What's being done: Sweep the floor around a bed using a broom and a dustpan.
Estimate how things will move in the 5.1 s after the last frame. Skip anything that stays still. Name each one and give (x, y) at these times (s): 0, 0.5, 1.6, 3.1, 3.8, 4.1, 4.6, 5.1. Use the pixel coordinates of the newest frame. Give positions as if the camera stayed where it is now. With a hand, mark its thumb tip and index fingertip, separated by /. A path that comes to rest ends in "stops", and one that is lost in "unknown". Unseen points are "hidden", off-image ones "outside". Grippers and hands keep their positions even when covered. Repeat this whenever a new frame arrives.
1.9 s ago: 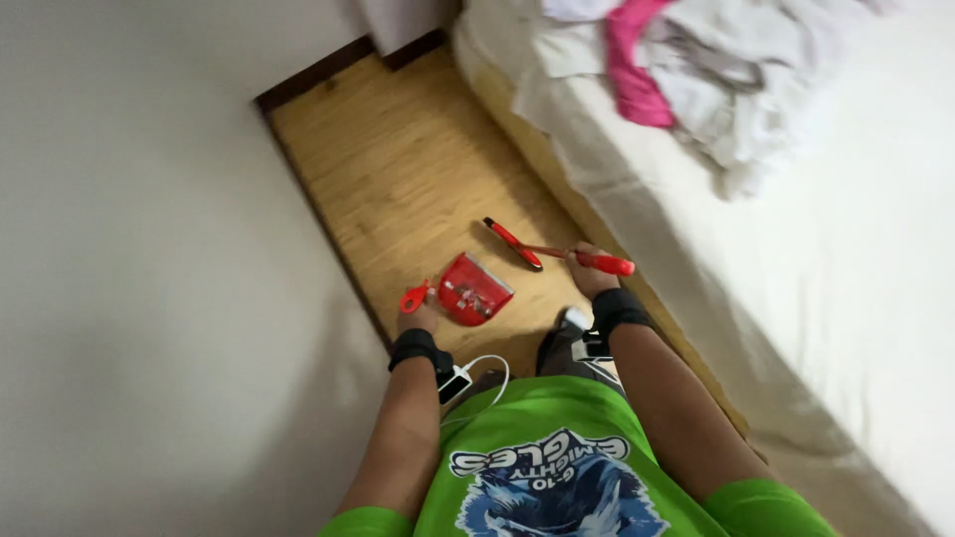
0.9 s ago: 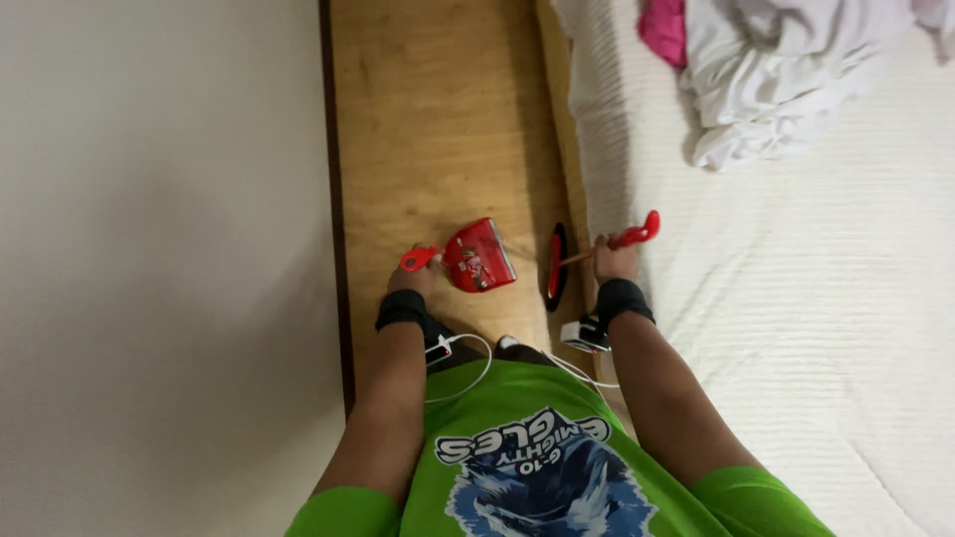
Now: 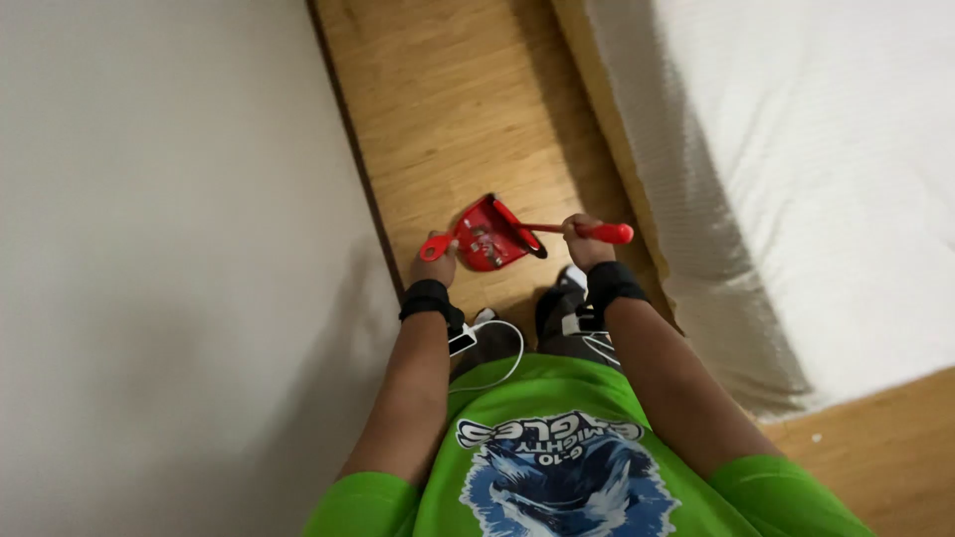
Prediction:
red long-handled dustpan: (483, 237) (514, 273) (516, 350) (463, 366) (483, 301) (502, 250) (496, 199) (434, 177)
red broom: (552, 228) (639, 256) (596, 307) (542, 283) (596, 187) (647, 205) (645, 216) (541, 168)
left hand: (455, 241)/(444, 239) (486, 263)/(473, 258) (498, 353)/(483, 351) (437, 366)/(419, 364) (444, 275)/(433, 290) (474, 218)/(462, 226) (481, 164)/(473, 168) (406, 152)/(403, 159)
right hand: (565, 226)/(563, 228) (649, 250)/(648, 250) (606, 288)/(608, 294) (549, 263)/(550, 265) (602, 166)/(609, 168) (655, 182)/(660, 185) (667, 198)/(669, 207) (566, 149)/(561, 154)

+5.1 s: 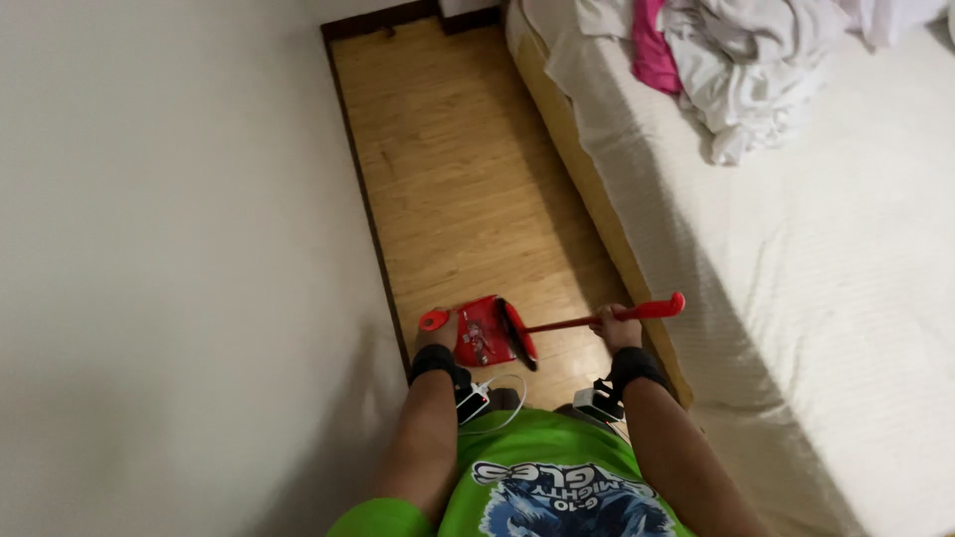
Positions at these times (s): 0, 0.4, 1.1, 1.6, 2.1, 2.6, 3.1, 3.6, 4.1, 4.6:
red long-handled dustpan: (479, 331) (447, 321) (474, 277) (484, 236) (508, 190) (453, 174) (440, 165) (450, 100) (463, 78) (416, 62)
red broom: (579, 322) (547, 260) (526, 216) (579, 183) (610, 191) (548, 157) (544, 104) (516, 69) (524, 32) (511, 30)
left hand: (454, 309)/(448, 312) (412, 317)/(409, 328) (435, 280)/(431, 289) (456, 217)/(449, 226) (489, 162)/(480, 168) (429, 154)/(425, 166) (401, 153)/(399, 168) (418, 96)/(417, 108) (443, 87)/(430, 97) (391, 36)/(388, 52)
right hand: (603, 307)/(598, 310) (563, 251)/(562, 255) (533, 196)/(534, 205) (592, 162)/(596, 166) (629, 173)/(633, 181) (569, 143)/(568, 154) (552, 94)/(553, 98) (523, 54)/(529, 61) (525, 8)/(532, 10) (505, 18)/(517, 39)

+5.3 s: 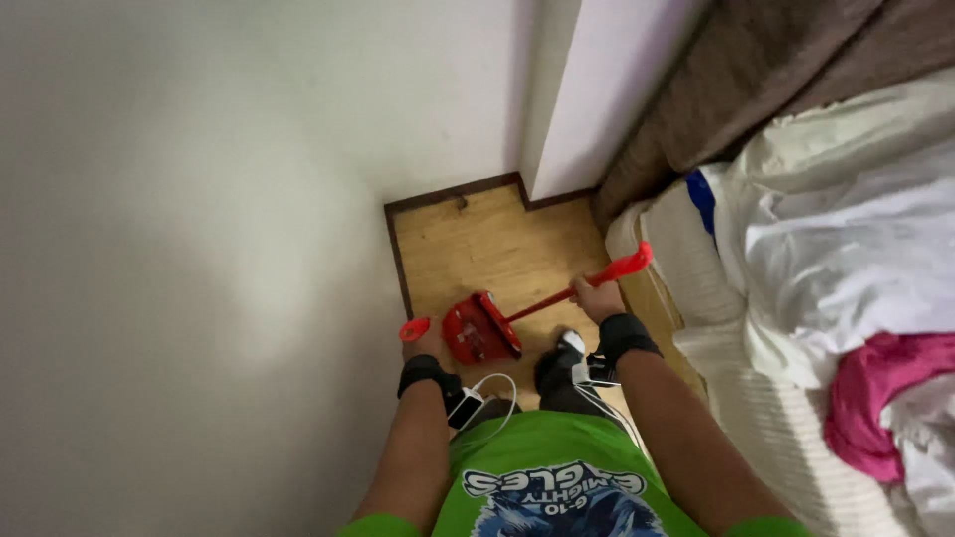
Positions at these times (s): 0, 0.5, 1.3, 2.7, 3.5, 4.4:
red long-handled dustpan: (472, 331) (526, 242) (537, 200) (682, 325) (705, 349) outside
red broom: (557, 297) (619, 191) (616, 186) (821, 445) (789, 442) outside
left hand: (434, 318)/(431, 331) (482, 211)/(475, 226) (510, 171)/(497, 183) (688, 286)/(674, 286) (721, 313)/(708, 311) (805, 499)/(790, 492)
right hand: (575, 279)/(573, 289) (628, 177)/(633, 183) (630, 178)/(627, 190) (820, 437)/(810, 449) (821, 462)/(803, 463) outside

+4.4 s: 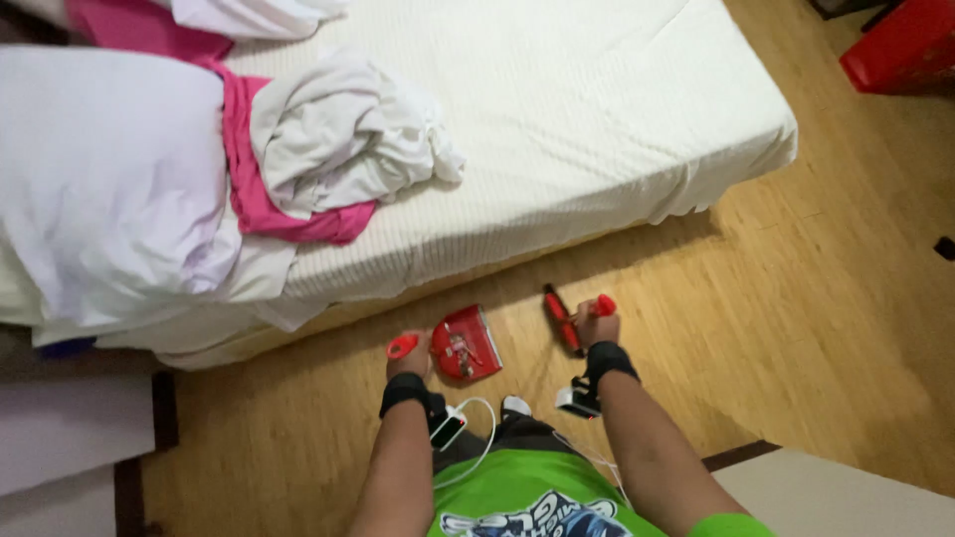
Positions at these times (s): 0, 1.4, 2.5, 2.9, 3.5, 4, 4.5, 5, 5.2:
red long-handled dustpan: (461, 346) (587, 297) (592, 288) (649, 266) (716, 246) (797, 209) (837, 174) (805, 99) (789, 74)
red broom: (575, 316) (697, 246) (678, 253) (762, 232) (788, 228) (897, 220) (883, 240) (888, 96) (906, 46)
left hand: (422, 333)/(423, 335) (556, 275)/(546, 281) (569, 257)/(559, 261) (626, 242)/(616, 249) (698, 220)/(685, 226) (792, 184)/(775, 187) (838, 154)/(821, 163) (796, 77)/(780, 84) (774, 58)/(758, 67)
right hand: (584, 301)/(584, 313) (698, 246)/(693, 251) (694, 242)/(688, 249) (764, 234)/(760, 237) (805, 215)/(801, 226) (912, 221)/(904, 228) (915, 242)/(903, 249) (906, 96)/(898, 102) (913, 47)/(906, 52)

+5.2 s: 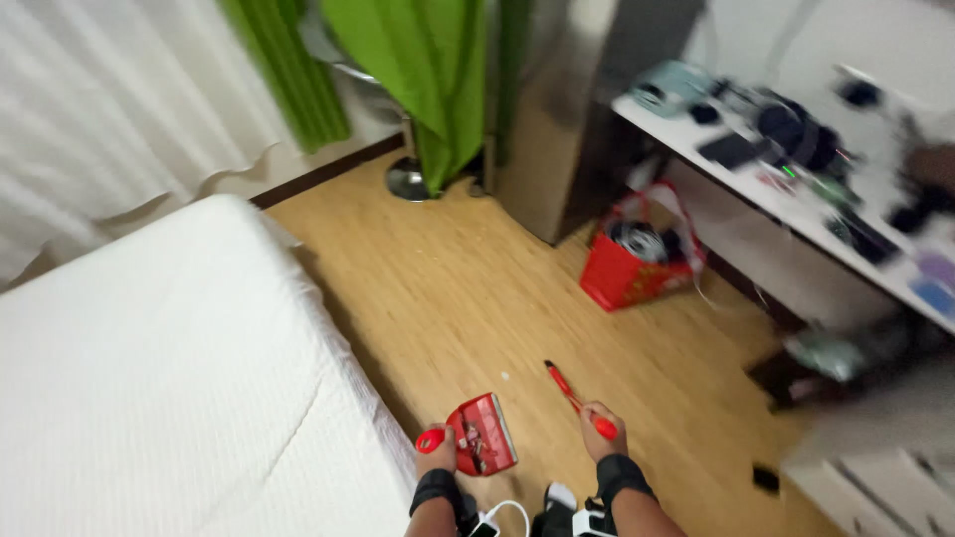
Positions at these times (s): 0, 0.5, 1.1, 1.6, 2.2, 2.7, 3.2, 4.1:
red long-handled dustpan: (477, 436) (496, 410) (497, 341) (426, 311) (389, 286) (392, 234) (386, 222) (327, 188)
red broom: (579, 404) (564, 375) (578, 330) (487, 282) (439, 213) (449, 178) (454, 178) (378, 153)
left hand: (450, 426)/(444, 428) (464, 388)/(456, 399) (477, 322)/(471, 326) (398, 294)/(394, 302) (356, 281)/(356, 296) (357, 233)/(357, 243) (359, 215)/(357, 224) (295, 190)/(296, 199)
right hand: (584, 408)/(583, 408) (576, 353)/(579, 361) (589, 320)/(589, 326) (497, 267)/(495, 273) (443, 208)/(449, 216) (450, 171)/(451, 177) (457, 158)/(464, 165) (381, 138)/(388, 148)

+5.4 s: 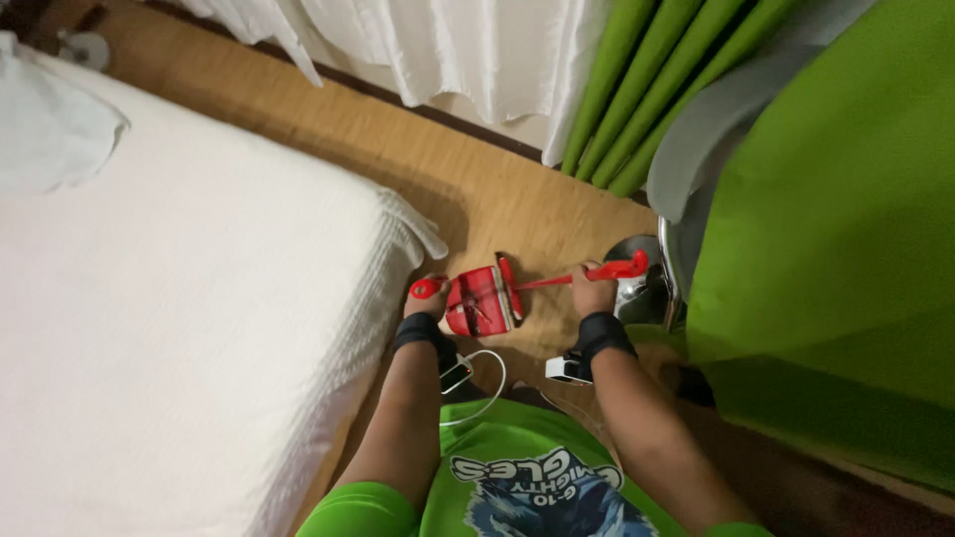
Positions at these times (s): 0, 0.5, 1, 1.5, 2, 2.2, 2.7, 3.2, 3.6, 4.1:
red long-handled dustpan: (479, 301) (495, 252) (484, 222) (466, 219) (463, 209) (463, 224) (457, 274) (416, 302) (427, 323) (452, 321)
red broom: (561, 280) (608, 258) (565, 244) (539, 163) (531, 155) (511, 165) (506, 160) (493, 232) (492, 262) (521, 242)
left hand: (448, 280)/(443, 277) (471, 225)/(469, 226) (461, 198)/(452, 202) (435, 191)/(419, 206) (433, 200)/(424, 226) (432, 215)/(423, 243) (409, 250)/(399, 275) (385, 288)/(375, 299) (389, 306)/(385, 323) (409, 320)/(409, 326)
right hand: (578, 266)/(572, 272) (614, 249)/(618, 256) (583, 239)/(585, 244) (553, 155)/(554, 158) (534, 131)/(538, 138) (511, 134)/(518, 141) (505, 124)/(506, 132) (494, 214)/(504, 217) (498, 237)/(501, 246) (516, 218)/(525, 220)

